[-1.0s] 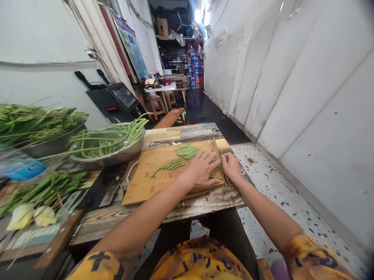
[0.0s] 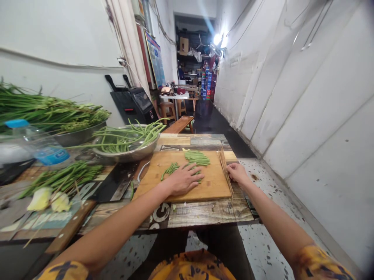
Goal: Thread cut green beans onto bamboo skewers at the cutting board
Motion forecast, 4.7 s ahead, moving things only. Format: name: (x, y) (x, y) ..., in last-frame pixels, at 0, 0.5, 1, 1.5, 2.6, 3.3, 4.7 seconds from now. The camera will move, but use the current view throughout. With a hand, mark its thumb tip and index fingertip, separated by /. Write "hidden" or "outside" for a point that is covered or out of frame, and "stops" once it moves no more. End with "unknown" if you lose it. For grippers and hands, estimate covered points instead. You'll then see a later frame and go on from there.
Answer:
bamboo skewer: hidden (234, 140) (215, 195) (205, 201) (201, 210) (197, 205) (193, 198)
bunch of cut green beans: (191, 170) (194, 173) (180, 168) (179, 167) (185, 164) stops
left hand: (198, 183)/(205, 176) (193, 183)/(200, 176) (184, 175)/(191, 168) (176, 176)/(176, 177) (186, 187)/(187, 188) stops
right hand: (225, 163)/(226, 161) (230, 147)/(229, 147) (220, 198)/(218, 198) (217, 222)/(210, 212) (213, 231)/(205, 216) (213, 229)/(204, 216) (200, 212)/(194, 206)

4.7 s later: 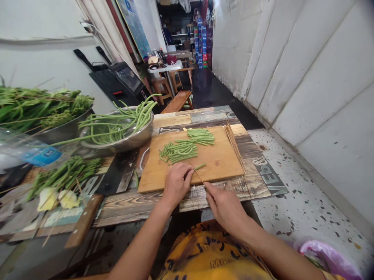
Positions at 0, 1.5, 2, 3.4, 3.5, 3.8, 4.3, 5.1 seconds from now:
bamboo skewer: (202, 180) (207, 182) (205, 182) (210, 180) (210, 180) (210, 181) stops
cut green bean: (196, 168) (209, 185) (207, 183) (210, 179) (210, 179) (211, 180) (210, 184) (209, 184)
cut green bean: hidden (193, 159) (193, 159) (205, 175) (205, 175) (206, 176) (206, 179) (205, 180)
left hand: (192, 170)/(194, 171) (188, 162)/(190, 163) (189, 162)/(191, 163) (183, 154)/(184, 155) (183, 154)/(184, 157) (186, 160)/(187, 162) (187, 164)/(189, 164) (181, 161)/(183, 161)
right hand: (211, 195)/(205, 188) (227, 207)/(217, 196) (223, 205)/(213, 198) (226, 199)/(217, 190) (225, 199)/(217, 190) (228, 202)/(219, 192) (229, 207)/(219, 195) (228, 207)/(219, 196)

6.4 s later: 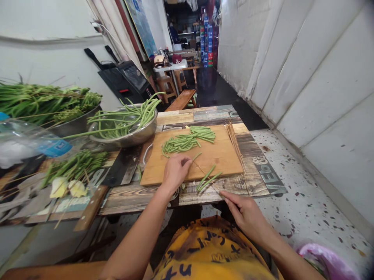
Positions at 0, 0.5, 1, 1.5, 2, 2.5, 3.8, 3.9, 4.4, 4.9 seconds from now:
bamboo skewer: (207, 178) (209, 179) (208, 179) (208, 179) (208, 180) (208, 179) (205, 177) (206, 175) (203, 172) (201, 169)
cut green bean: (210, 182) (212, 183) (211, 182) (211, 182) (211, 182) (211, 182) (208, 179) (208, 178) (201, 170) (198, 165)
cut green bean: (206, 177) (207, 179) (207, 179) (207, 179) (206, 179) (206, 178) (203, 176) (204, 175) (198, 167) (195, 160)
right hand: (228, 200)/(218, 194) (230, 203)/(220, 195) (229, 203)/(219, 194) (229, 203)/(218, 195) (229, 204)/(218, 194) (229, 203)/(218, 194) (224, 199)/(214, 195) (225, 196)/(215, 194) (215, 184)/(209, 186) (210, 179)/(211, 187)

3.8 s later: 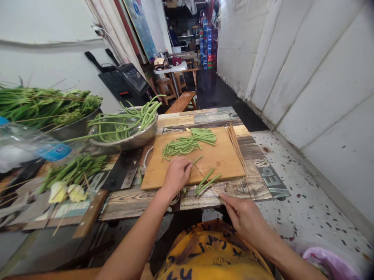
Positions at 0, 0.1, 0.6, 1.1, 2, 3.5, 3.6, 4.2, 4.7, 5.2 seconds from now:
bamboo skewer: (207, 180) (207, 179) (204, 175) (202, 173) (203, 176) (205, 175) (204, 178) (201, 180) stops
cut green bean: (209, 183) (210, 181) (203, 173) (199, 168) (201, 164) (204, 174) (203, 178) (200, 180) stops
cut green bean: (205, 180) (206, 178) (199, 170) (196, 163) (199, 163) (202, 173) (201, 176) stops
cut green bean: (195, 162) (194, 161) (195, 161) (194, 161) (198, 162) (199, 172) (198, 176) stops
left hand: (191, 165)/(194, 166) (191, 164)/(194, 167) (191, 164)/(194, 166) (193, 164)/(195, 165) (199, 165)/(200, 165) (180, 166)/(183, 166) stops
right hand: (226, 203)/(216, 199) (227, 200)/(217, 198) (217, 188)/(211, 189) (212, 182)/(212, 191) (212, 186)/(211, 193) (224, 194)/(216, 194) (224, 197)/(216, 198) (221, 199)/(213, 199) (221, 199)/(213, 199) (221, 198)/(217, 208)

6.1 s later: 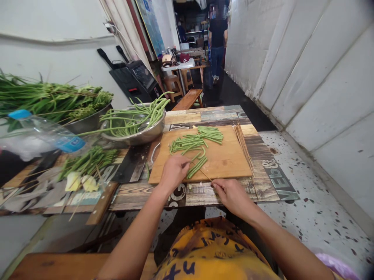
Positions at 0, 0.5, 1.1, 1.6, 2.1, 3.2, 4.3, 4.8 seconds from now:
bamboo skewer: (203, 171) (199, 170) (201, 176) (211, 176) (205, 177) stops
cut green bean: (199, 167) (197, 169) (198, 172) (211, 176) (205, 177) stops
cut green bean: (197, 166) (195, 166) (196, 169) (208, 174) (203, 176) stops
cut green bean: (195, 165) (193, 166) (193, 168) (207, 172) (201, 174) stops
curved cut green bean: (196, 157) (193, 162) (191, 166) (204, 172) (199, 174) stops
left hand: (188, 163)/(192, 164) (180, 156)/(184, 154) (209, 145)/(205, 148) (187, 155)/(189, 157) (186, 162)/(187, 162) stops
right hand: (215, 185)/(213, 192) (214, 185)/(211, 191) (216, 191)/(214, 197) (232, 197)/(224, 199) (225, 197)/(218, 198) (229, 200)/(221, 200) (226, 200)/(218, 198) (226, 200)/(217, 198)

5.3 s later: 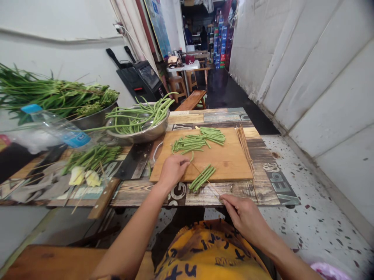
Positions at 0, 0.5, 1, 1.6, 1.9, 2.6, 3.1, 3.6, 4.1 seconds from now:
bamboo skewer: (206, 179) (204, 178) (199, 170) (201, 173) (206, 171) (221, 175) (211, 182) stops
cut green bean: (206, 179) (204, 178) (195, 166) (203, 164) (203, 169) (219, 173) (210, 181) stops
cut green bean: (204, 177) (202, 177) (194, 165) (202, 162) (202, 167) (217, 171) (208, 179) stops
cut green bean: (202, 176) (200, 175) (193, 163) (201, 160) (200, 166) (216, 169) (206, 177) stops
curved cut green bean: (200, 174) (198, 174) (191, 162) (200, 159) (198, 164) (214, 167) (204, 176) stops
short curved green bean: (192, 158) (192, 158) (192, 156) (197, 159) (199, 161) (214, 165) (204, 173) (203, 174) (205, 172)
left hand: (189, 162)/(190, 162) (189, 162)/(191, 163) (188, 162)/(191, 163) (200, 176)/(203, 163) (180, 154)/(183, 148) (197, 162)/(198, 162) (192, 163)/(194, 162) stops
right hand: (225, 201)/(217, 203) (222, 199)/(218, 206) (211, 183)/(213, 190) (212, 188)/(210, 192) (219, 190)/(214, 191) (238, 201)/(230, 197) (230, 205)/(221, 201) stops

